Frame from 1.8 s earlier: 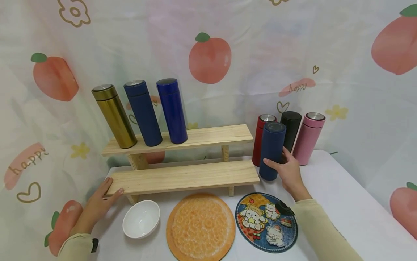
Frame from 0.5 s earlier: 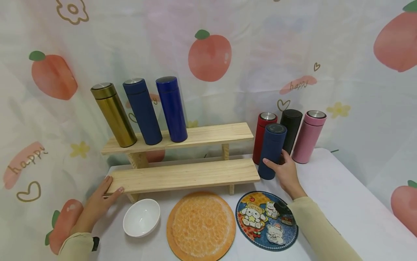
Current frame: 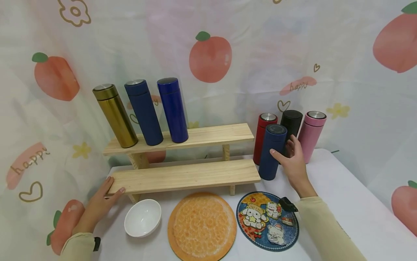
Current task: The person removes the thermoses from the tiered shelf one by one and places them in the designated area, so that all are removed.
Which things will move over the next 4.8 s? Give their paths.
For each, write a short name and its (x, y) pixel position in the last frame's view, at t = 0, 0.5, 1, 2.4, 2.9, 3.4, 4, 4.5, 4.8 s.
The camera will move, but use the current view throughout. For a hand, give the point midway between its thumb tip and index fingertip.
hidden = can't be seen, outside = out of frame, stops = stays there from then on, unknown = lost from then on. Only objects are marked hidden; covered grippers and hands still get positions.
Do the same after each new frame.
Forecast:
glossy royal blue thermos: (173, 110) (173, 110) (173, 110) (174, 110) (175, 111) (179, 114) (201, 123) (219, 131) (229, 138)
right hand: (290, 141) (291, 127) (258, 119) (185, 109) (181, 112) (187, 115) (208, 125) (226, 133) (237, 139)

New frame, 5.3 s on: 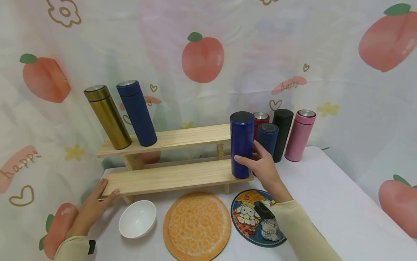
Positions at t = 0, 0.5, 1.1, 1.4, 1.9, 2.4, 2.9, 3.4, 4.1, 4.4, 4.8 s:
glossy royal blue thermos: (242, 145) (258, 146) (280, 138) (288, 139) (286, 145) (283, 146) (282, 146) (278, 145) stops
right hand: (249, 146) (266, 147) (292, 139) (298, 141) (296, 147) (292, 150) (292, 150) (300, 146) (324, 127) (309, 127) (277, 133)

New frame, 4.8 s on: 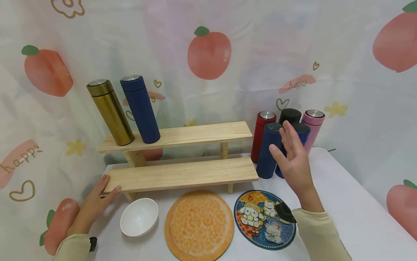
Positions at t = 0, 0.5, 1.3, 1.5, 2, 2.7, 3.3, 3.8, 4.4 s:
navy thermos with silver lid: (141, 109) (141, 109) (141, 109) (141, 109) (142, 109) (142, 110) (150, 110) (173, 112) (202, 125)
right hand: (285, 133) (238, 142) (182, 129) (172, 126) (156, 115) (152, 111) (160, 112) (182, 115) (210, 128)

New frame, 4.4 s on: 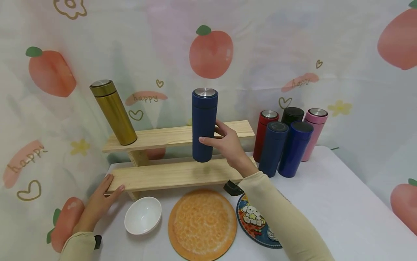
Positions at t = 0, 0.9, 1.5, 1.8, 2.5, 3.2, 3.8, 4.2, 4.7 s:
navy thermos with silver lid: (204, 125) (241, 139) (274, 141) (294, 139) (329, 138) (322, 148) (319, 148) stops
right hand: (212, 127) (250, 142) (283, 143) (302, 140) (334, 138) (329, 149) (327, 150) (329, 150) (351, 134)

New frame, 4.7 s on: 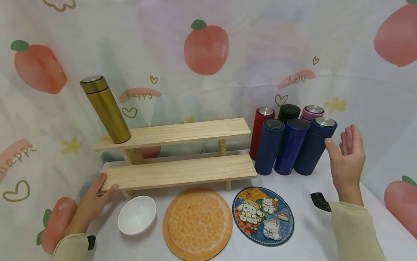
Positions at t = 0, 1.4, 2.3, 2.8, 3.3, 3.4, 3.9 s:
right hand: (346, 132) (177, 140) (135, 124) (126, 114) (120, 113) stops

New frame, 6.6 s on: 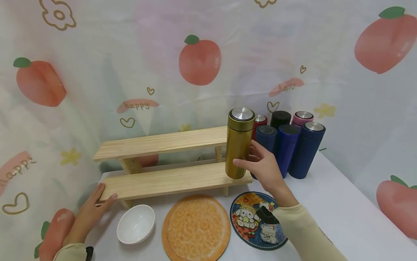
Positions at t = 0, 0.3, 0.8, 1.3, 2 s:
gold thermos: (238, 143) (253, 147) (268, 154) (272, 161) hidden
right hand: (248, 148) (262, 151) (277, 157) (281, 164) unknown

